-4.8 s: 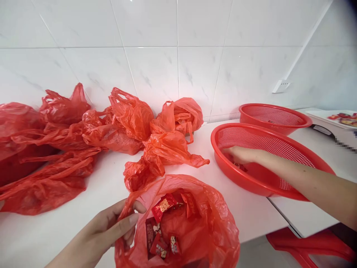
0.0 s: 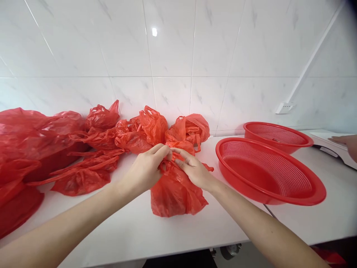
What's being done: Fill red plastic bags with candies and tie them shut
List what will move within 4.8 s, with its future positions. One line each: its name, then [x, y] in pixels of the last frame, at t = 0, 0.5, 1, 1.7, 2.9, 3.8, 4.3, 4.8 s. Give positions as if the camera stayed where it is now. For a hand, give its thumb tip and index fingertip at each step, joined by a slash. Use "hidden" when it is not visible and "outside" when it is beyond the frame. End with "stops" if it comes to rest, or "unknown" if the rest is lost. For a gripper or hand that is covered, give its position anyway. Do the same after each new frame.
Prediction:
red plastic bag: [176, 190] [178, 196] [180, 198] [183, 191] [175, 205] [191, 197] [186, 197] [166, 197]
left hand: [158, 167]/[168, 164] [137, 195]/[138, 203] [170, 181]/[167, 188] [170, 181]/[167, 179] [167, 184]/[168, 195] [182, 191]/[180, 189] [180, 189]/[178, 186] [161, 191]/[164, 193]
right hand: [175, 158]/[167, 152] [199, 169]/[201, 175] [189, 177]/[187, 180] [200, 176]/[198, 177] [196, 174]/[195, 179] [205, 170]/[204, 172] [195, 186]/[192, 179] [192, 183]/[193, 179]

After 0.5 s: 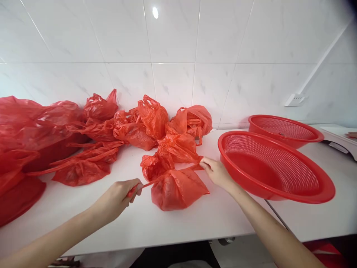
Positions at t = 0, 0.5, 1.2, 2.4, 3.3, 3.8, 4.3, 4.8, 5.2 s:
red plastic bag: [177, 189] [179, 190] [183, 183] [174, 198] [192, 190] [186, 190] [166, 190] [80, 186] [76, 176]
left hand: [136, 188]/[136, 196] [170, 174]/[167, 181] [170, 174]/[167, 172] [166, 177]/[168, 188] [182, 184]/[180, 182] [180, 182]/[178, 178] [160, 185]/[163, 187] [72, 177]/[73, 174] [81, 192]/[78, 190]
right hand: [200, 163]/[202, 169] [190, 171]/[187, 174] [200, 170]/[199, 170] [197, 168]/[196, 173] [206, 164]/[206, 165] [195, 180]/[192, 173] [193, 177]/[193, 172] [192, 178]/[192, 175] [192, 179]/[192, 176]

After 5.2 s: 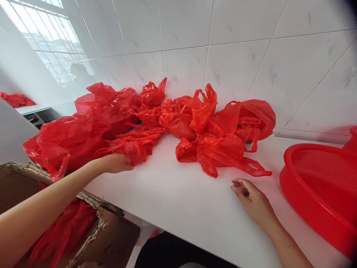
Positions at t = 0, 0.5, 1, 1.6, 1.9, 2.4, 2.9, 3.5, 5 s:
red plastic bag: [223, 153] [223, 153] [223, 153] [236, 155] [236, 165] [247, 166] [238, 166] [254, 173] [253, 201]
bunch of red and white wrapped candies: hidden hidden hidden hidden hidden outside outside outside [319, 179]
left hand: [132, 164]/[130, 161] [134, 163]/[130, 163] [208, 158]/[201, 151] [222, 173]/[220, 174] [211, 175]/[208, 173] [204, 149]/[201, 146] [223, 171]/[224, 164] [227, 169]/[229, 166] [212, 176]/[212, 168]
right hand: [233, 188]/[233, 185] [235, 187]/[233, 184] [236, 186]/[233, 184] [253, 181]/[250, 172] [249, 181]/[245, 170] [281, 177]/[281, 169] [252, 180]/[246, 172] [280, 167]/[268, 161] [314, 184]/[312, 171]

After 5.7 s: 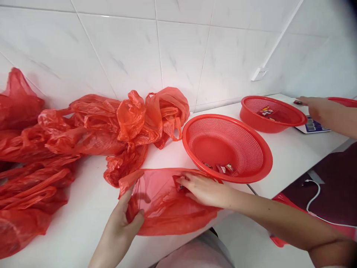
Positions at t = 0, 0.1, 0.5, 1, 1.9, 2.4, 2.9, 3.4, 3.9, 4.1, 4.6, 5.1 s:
red plastic bag: [170, 201] [169, 206] [168, 207] [165, 207] [168, 214] [169, 214] [163, 216] [158, 215] [158, 217] [161, 221] [164, 224] [161, 225]
bunch of red and white wrapped candies: [186, 180] [179, 189] [181, 190] [181, 190] [181, 190] [181, 190] hidden hidden hidden hidden hidden hidden
red wrapped candy with white label: [225, 169] [225, 169] [222, 168] [216, 149] [165, 222] stops
dark wrapped candy: [208, 166] [208, 166] [208, 166] [208, 166] [207, 162] [206, 160] [169, 207] stops
left hand: [145, 205]/[140, 177] [141, 211]/[138, 185] [136, 207]/[134, 194] [125, 209]/[126, 195] [128, 215]/[122, 185] [126, 211]/[119, 186] [127, 209]/[119, 185] [123, 207]/[115, 186] [125, 204]/[124, 188] [140, 206]/[145, 194] [139, 209]/[146, 210] [143, 210]/[148, 210]

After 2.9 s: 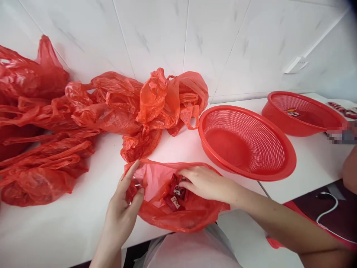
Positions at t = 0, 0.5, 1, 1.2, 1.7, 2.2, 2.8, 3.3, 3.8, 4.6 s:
red plastic bag: [176, 197] [170, 196] [171, 197] [174, 201] [179, 204] [176, 204] [176, 198] [175, 196] [175, 196] [163, 182]
red plastic mesh basket: [246, 143] [246, 143] [246, 143] [246, 143] [246, 143] [246, 143] [246, 143] [246, 148] [260, 136] [295, 138]
small red and white wrapped candy: [172, 181] [169, 182] [169, 176] [168, 180] [169, 182] [172, 183] [180, 174] [180, 174] [180, 174] hidden
left hand: [143, 185]/[136, 162] [139, 182]/[132, 163] [142, 180]/[140, 166] [156, 183]/[159, 174] [155, 187]/[161, 189] [159, 188]/[164, 189] [157, 188]/[157, 183] [136, 175]/[119, 158] [137, 180]/[126, 170] [14, 156]/[29, 173]
right hand: [179, 183]/[179, 183] [173, 174]/[173, 177] [170, 171]/[171, 173] [170, 170]/[175, 173] [169, 173]/[172, 178] [167, 176]/[168, 183] [207, 158]/[194, 163] [231, 185]/[222, 172] [233, 166]/[227, 157] [256, 115]/[254, 103]

